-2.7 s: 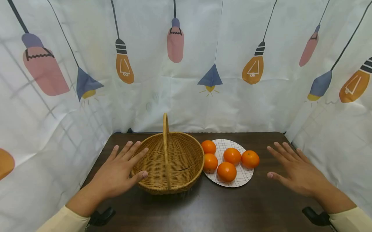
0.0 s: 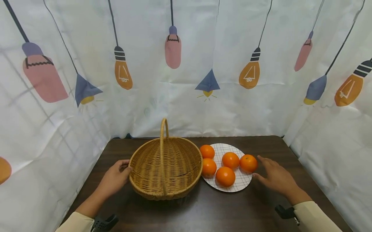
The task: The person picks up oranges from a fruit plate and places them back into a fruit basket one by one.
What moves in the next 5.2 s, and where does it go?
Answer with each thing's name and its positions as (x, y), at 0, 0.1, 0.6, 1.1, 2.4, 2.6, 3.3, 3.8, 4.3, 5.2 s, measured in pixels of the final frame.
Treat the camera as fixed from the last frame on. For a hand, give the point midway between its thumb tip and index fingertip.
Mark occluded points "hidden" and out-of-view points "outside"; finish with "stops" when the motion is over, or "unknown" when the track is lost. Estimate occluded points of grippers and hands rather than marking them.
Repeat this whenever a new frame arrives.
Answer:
orange: (248, 164) (248, 164) (248, 164) (248, 164) (249, 161) (247, 160) (237, 157) (230, 156) (224, 155) (214, 155)
right hand: (252, 167) (251, 167) (247, 165) (246, 166) (247, 163) (244, 161) (234, 158) (227, 158) (221, 157) (210, 157)

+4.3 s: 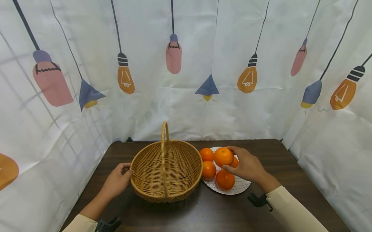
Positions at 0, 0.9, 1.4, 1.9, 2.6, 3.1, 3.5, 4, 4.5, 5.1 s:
orange: (224, 157) (214, 157) (209, 157) (204, 158) (196, 158) (165, 175) stops
right hand: (220, 159) (210, 159) (205, 158) (201, 158) (193, 159) (197, 161) (202, 164) (209, 167) (216, 171) (221, 177)

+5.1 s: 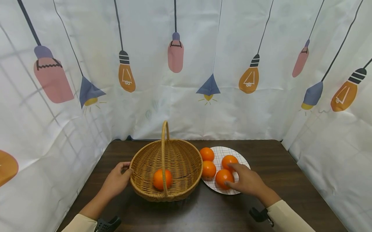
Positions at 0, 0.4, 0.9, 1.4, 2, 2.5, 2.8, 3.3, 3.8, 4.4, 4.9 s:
orange: (224, 179) (224, 179) (225, 179) (224, 178) (224, 170) (222, 165) (221, 163) (217, 161) (213, 157) (207, 156) (201, 156)
right hand: (222, 177) (222, 180) (221, 181) (221, 180) (220, 173) (218, 167) (217, 165) (213, 161) (209, 158) (204, 156) (198, 156)

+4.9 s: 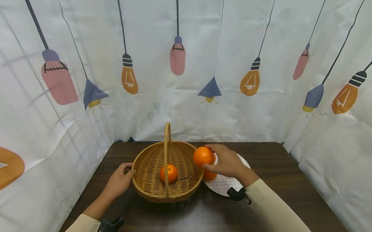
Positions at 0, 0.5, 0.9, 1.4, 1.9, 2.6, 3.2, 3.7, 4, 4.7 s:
orange: (203, 157) (198, 159) (178, 182) stops
right hand: (199, 157) (194, 160) (192, 161) (199, 163) (208, 166) (220, 167) (227, 167) stops

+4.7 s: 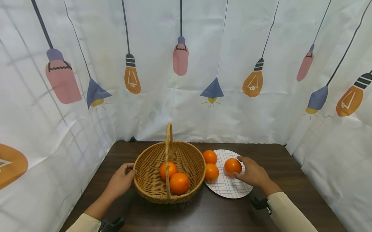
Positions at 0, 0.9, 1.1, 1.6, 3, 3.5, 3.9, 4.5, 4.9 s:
orange: (233, 167) (233, 167) (234, 167) (234, 167) (223, 157) (218, 155) (213, 153) (205, 153) (199, 156)
right hand: (231, 168) (230, 169) (230, 170) (230, 169) (219, 159) (213, 157) (208, 155) (199, 154) (194, 156)

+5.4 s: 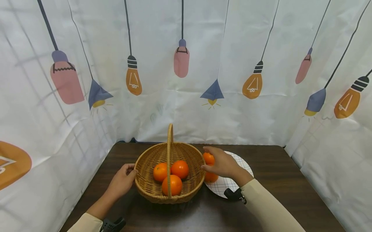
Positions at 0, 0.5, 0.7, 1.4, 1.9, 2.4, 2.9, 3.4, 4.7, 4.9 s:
orange: (211, 174) (211, 174) (211, 174) (211, 174) (211, 173) (211, 173) (213, 174) (216, 169) (210, 156) (206, 156)
right hand: (197, 159) (203, 164) (206, 166) (208, 173) (206, 174) (206, 175) (208, 177) (212, 172) (207, 157) (203, 156)

